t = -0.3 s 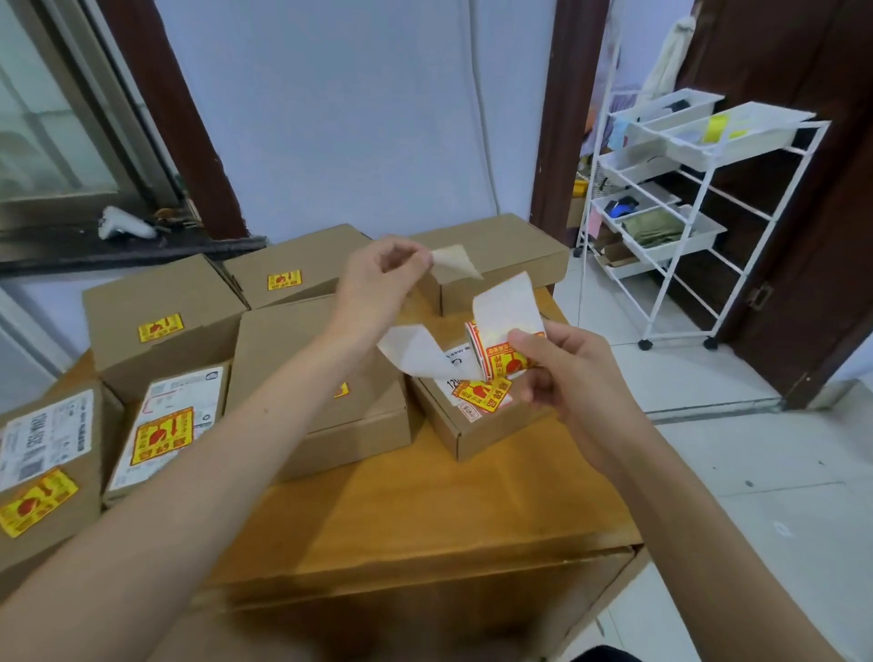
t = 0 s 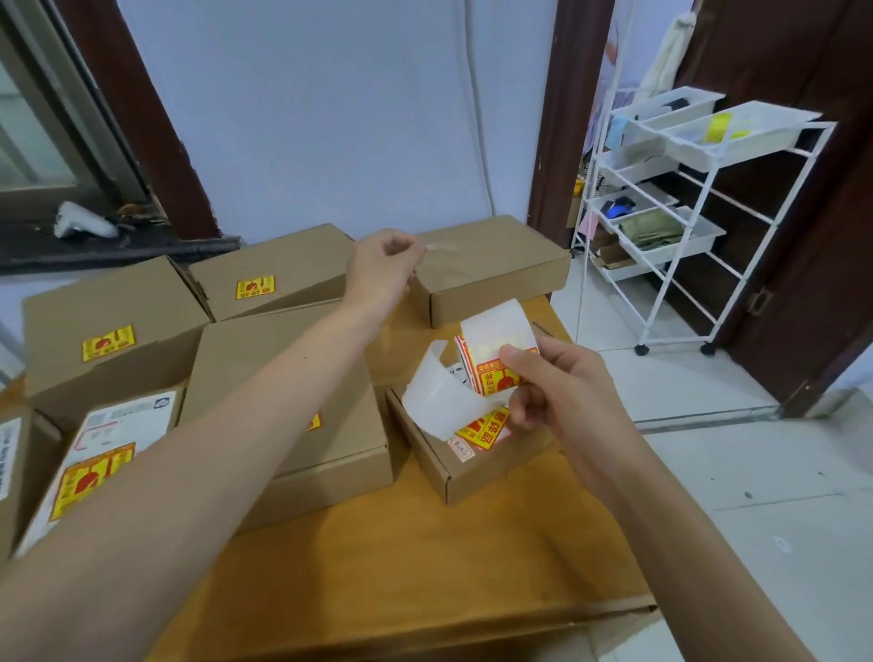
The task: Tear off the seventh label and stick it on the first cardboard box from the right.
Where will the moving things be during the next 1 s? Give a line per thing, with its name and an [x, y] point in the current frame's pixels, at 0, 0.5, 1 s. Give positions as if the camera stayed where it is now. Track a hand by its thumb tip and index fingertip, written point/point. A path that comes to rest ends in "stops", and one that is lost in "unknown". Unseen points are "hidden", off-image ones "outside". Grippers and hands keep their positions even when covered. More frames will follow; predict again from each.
yellow and red sticker label: [442, 248] [457, 269] [454, 267]
left hand: [420, 247]/[425, 248] [445, 270]/[447, 273] [453, 286]/[482, 300]
right hand: [503, 351]/[488, 361] [513, 351]/[496, 354] [513, 366]/[496, 383]

